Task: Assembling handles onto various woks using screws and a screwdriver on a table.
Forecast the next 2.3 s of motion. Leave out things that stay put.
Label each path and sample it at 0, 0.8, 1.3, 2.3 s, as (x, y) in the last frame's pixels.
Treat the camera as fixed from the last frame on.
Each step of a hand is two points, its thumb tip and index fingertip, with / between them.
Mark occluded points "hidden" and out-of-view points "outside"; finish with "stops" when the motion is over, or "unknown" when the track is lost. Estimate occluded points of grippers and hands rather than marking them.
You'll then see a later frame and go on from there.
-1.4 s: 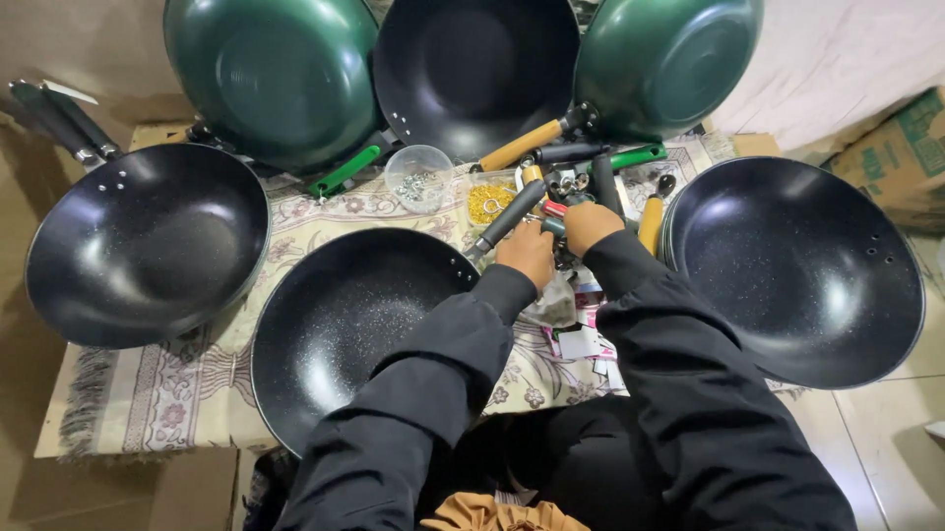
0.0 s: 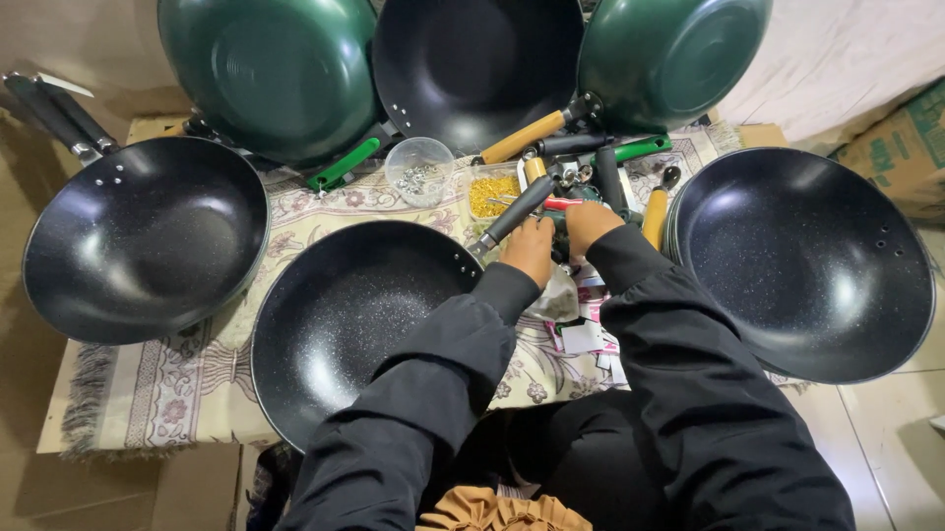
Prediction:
dark green-handled screwdriver: (555, 223) (555, 223) (555, 223) (500, 236)
crumpled whitish plastic bag: (557, 296) (560, 296) (552, 295) (527, 301)
left hand: (542, 245)/(547, 238) (547, 259)/(550, 242) (532, 275)/(538, 260) (496, 259)/(500, 241)
right hand: (574, 259)/(578, 229) (562, 249)/(566, 234) (586, 234)/(593, 225) (494, 213)/(493, 205)

